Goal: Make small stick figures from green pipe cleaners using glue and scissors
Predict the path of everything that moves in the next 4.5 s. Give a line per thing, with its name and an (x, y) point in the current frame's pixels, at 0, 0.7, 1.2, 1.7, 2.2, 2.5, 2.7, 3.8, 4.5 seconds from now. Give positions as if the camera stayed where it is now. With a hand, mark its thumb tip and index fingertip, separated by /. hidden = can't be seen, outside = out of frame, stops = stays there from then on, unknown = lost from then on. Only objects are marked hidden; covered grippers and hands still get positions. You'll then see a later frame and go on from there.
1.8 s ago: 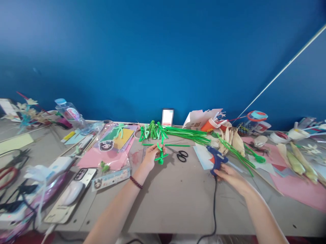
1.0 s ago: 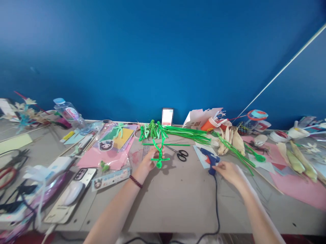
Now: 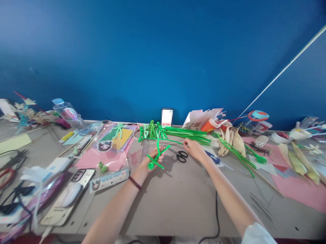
green pipe cleaner stick figure: (157, 156) (158, 157) (157, 145) (157, 144) (160, 145) (161, 145) stops
long green pipe cleaner: (168, 141) (191, 138) (201, 139) (209, 165) (193, 131) (193, 133) (195, 136) (202, 134) (194, 137)
left hand: (161, 151)/(163, 150) (163, 151)/(164, 151) (163, 148)/(161, 148) (160, 147)/(158, 149) (162, 148)/(160, 150) (163, 148)/(161, 150) (164, 149)/(162, 152) (169, 153)/(166, 145) (168, 151)/(165, 148)
right hand: (184, 145)/(183, 146) (173, 150)/(171, 147) (172, 148)/(172, 147) (167, 154)/(168, 150) (176, 144)/(175, 142) (171, 150)/(172, 144) stops

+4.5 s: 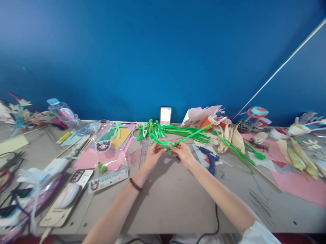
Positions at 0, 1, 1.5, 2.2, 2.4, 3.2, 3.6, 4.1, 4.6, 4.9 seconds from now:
long green pipe cleaner: (193, 135) (186, 142) (185, 141) (185, 142) (186, 144) (184, 145) (184, 147) stops
left hand: (167, 150)/(164, 146) (167, 148)/(166, 148) (167, 149)/(165, 153) (167, 152)/(165, 154) (168, 152)/(166, 152) (170, 153)/(171, 149) (172, 164)/(179, 161) (163, 154)/(169, 148) (164, 154)/(168, 150) (164, 152)/(168, 151)
right hand: (170, 147)/(172, 144) (170, 149)/(167, 147) (170, 149)/(166, 149) (170, 149)/(166, 150) (170, 148)/(167, 149) (171, 145)/(171, 145) (171, 146)/(171, 147) (170, 146)/(169, 148) stops

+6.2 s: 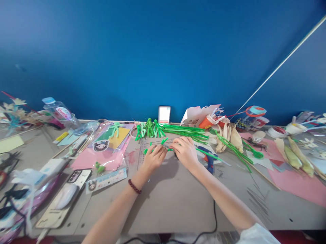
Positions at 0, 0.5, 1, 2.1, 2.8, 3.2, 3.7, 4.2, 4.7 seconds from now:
long green pipe cleaner: (198, 150) (191, 150) (193, 144) (196, 144) (197, 142) (195, 144) stops
left hand: (164, 153)/(168, 151) (164, 151)/(168, 148) (165, 153)/(169, 153) (164, 148)/(163, 148) (165, 149)/(163, 150) (163, 148)/(162, 149) (165, 149)/(165, 148) stops

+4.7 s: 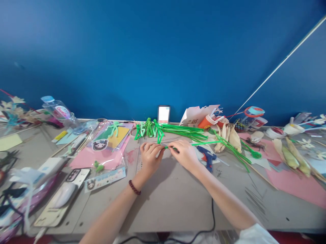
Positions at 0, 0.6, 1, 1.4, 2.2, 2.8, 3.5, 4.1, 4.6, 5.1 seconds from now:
long green pipe cleaner: (194, 144) (192, 145) (190, 145) (190, 145) (191, 142) (191, 146) (194, 145) (193, 147) (195, 144) (187, 148)
left hand: (163, 149)/(165, 148) (162, 148)/(164, 149) (162, 148)/(164, 149) (163, 148)/(164, 147) (166, 152)/(167, 154) (164, 151)/(165, 152) (164, 149)/(164, 147) (163, 149)/(165, 148) (165, 153)/(168, 153) (163, 150)/(166, 150)
right hand: (172, 147)/(168, 148) (171, 148)/(167, 149) (170, 148)/(166, 148) (169, 149)/(166, 145) (169, 148)/(168, 151) (170, 149)/(168, 152) (171, 148)/(171, 151) (169, 151)/(169, 154) (170, 149)/(169, 152) (169, 150)/(170, 155)

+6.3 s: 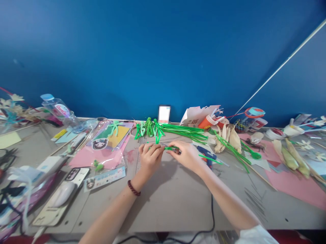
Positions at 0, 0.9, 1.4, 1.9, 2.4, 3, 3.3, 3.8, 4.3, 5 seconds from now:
green pipe cleaner stick figure: (157, 142) (158, 144) (155, 149) (149, 145) (153, 142) (149, 143) (150, 147) stops
long green pipe cleaner: (199, 155) (188, 148) (198, 160) (193, 161) (195, 161) (188, 156) (192, 160) stops
left hand: (162, 149)/(165, 148) (167, 152)/(167, 146) (165, 149)/(164, 148) (160, 144)/(159, 147) (162, 146)/(160, 150) (160, 145)/(159, 147) (161, 145)/(160, 146) (162, 146)/(162, 148) stops
right hand: (169, 150)/(168, 147) (174, 143)/(173, 143) (171, 148)/(170, 149) (166, 153)/(162, 152) (170, 146)/(169, 147) (164, 155)/(162, 155) (167, 150)/(164, 151) stops

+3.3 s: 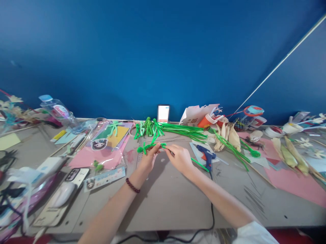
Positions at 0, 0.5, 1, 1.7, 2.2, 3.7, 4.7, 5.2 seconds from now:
green pipe cleaner stick figure: (149, 146) (150, 148) (150, 147) (150, 146) (150, 146) (157, 147) (163, 146) (161, 144)
long green pipe cleaner: (191, 159) (191, 159) (190, 157) (189, 158) (190, 159) (194, 164) (180, 148) (172, 150)
left hand: (160, 145)/(159, 145) (161, 146)/(161, 147) (163, 146)/(161, 150) (162, 147)/(162, 149) (162, 146)/(162, 149) (154, 144)/(155, 141) (167, 154)/(171, 154) (165, 153)/(167, 152)
right hand: (166, 150)/(163, 150) (167, 148)/(163, 149) (167, 149)/(164, 149) (166, 150)/(163, 151) (166, 149)/(164, 150) (172, 144)/(171, 146) (170, 149)/(171, 152) (169, 151)/(168, 154)

